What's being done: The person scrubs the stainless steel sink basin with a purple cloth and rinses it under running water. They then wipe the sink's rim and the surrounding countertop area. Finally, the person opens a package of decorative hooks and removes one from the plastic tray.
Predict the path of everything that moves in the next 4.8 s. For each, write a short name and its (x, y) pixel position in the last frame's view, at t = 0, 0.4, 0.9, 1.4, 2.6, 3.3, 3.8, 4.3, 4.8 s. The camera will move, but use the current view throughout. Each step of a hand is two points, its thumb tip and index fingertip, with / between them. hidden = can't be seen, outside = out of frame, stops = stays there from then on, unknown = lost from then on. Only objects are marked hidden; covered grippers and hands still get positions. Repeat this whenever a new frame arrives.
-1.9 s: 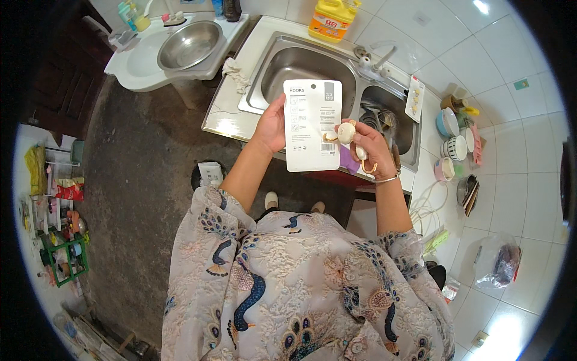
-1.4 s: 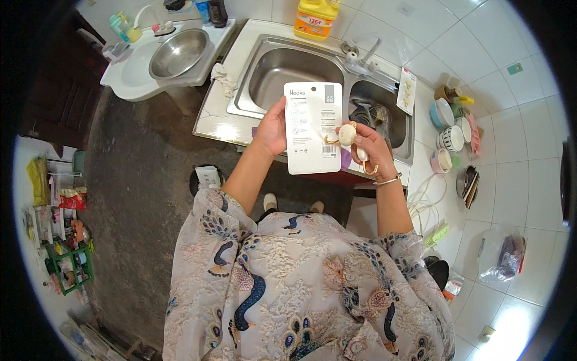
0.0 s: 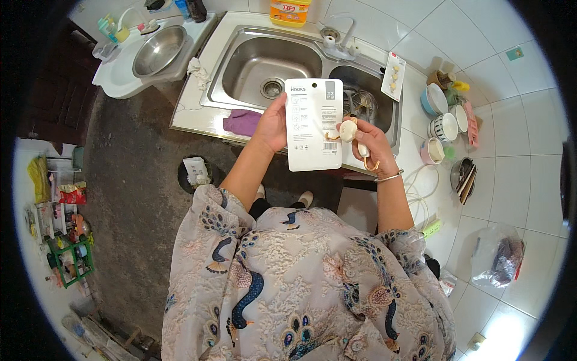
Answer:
white hook packaging card: (314, 125) (320, 124) (338, 128) (358, 134) (392, 160) (405, 161) stops
cream and gold decorative hook: (347, 131) (354, 130) (372, 137) (392, 147) (436, 176) (426, 165) (377, 134) (358, 116) (368, 115)
cream and gold decorative hook: (363, 152) (370, 151) (385, 157) (402, 166) (436, 193) (428, 185) (387, 155) (403, 165) hidden
left hand: (285, 93)/(305, 93) (295, 91)/(313, 91) (320, 96)/(336, 98) (350, 101)/(363, 105) (397, 136)/(403, 143) (410, 145)/(407, 132) (377, 142)/(385, 119) (346, 106)/(366, 106) (358, 110)/(374, 104)
right hand: (357, 132)/(346, 121) (364, 131)/(351, 120) (382, 139)/(371, 128) (401, 150)/(392, 138) (443, 181)/(437, 173) (434, 170)/(427, 157) (387, 132)/(380, 121) (402, 147)/(403, 149) (402, 137)/(405, 132)

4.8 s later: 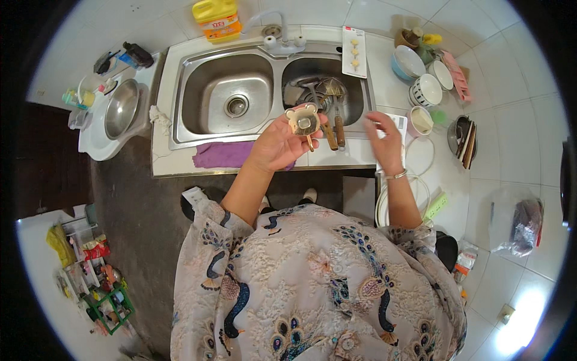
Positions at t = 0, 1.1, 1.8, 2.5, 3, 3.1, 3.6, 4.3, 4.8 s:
cream and gold decorative hook: (304, 123) (248, 145) (227, 162) (197, 160) (179, 162) (178, 162) (174, 130) (191, 103) (197, 107)
left hand: (287, 124)/(310, 106) (227, 141)/(261, 126) (203, 162)/(242, 147) (182, 151)/(206, 145) (166, 154)/(192, 142) (164, 156)/(191, 142) (167, 125)/(184, 120) (181, 99)/(200, 93) (190, 99)/(200, 95)
right hand: (367, 124)/(370, 117) (260, 162)/(255, 123) (236, 177)/(235, 149) (199, 162)/(202, 146) (176, 178)/(168, 149) (175, 175)/(168, 148) (174, 131)/(177, 120) (196, 108)/(203, 103) (202, 105)/(208, 103)

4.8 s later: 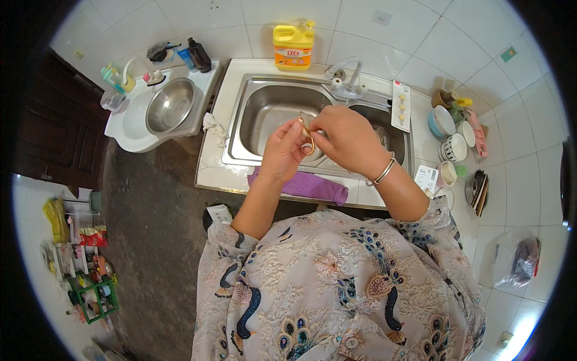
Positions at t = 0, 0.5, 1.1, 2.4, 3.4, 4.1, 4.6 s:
cream and gold decorative hook: (306, 133) (308, 131) (312, 135) (319, 136) (320, 133) (323, 135) (329, 136)
left hand: (296, 122)/(304, 122) (301, 122)/(305, 120) (302, 124)/(307, 122) (312, 128)/(314, 124) (310, 127)/(316, 122) (314, 129)/(320, 123) (321, 129)/(323, 122)
right hand: (319, 134)/(323, 134) (321, 135)/(327, 135) (325, 138)/(329, 134) (332, 139)/(338, 138) (329, 145)/(337, 136) (335, 143)/(337, 138) (345, 136)/(348, 134)

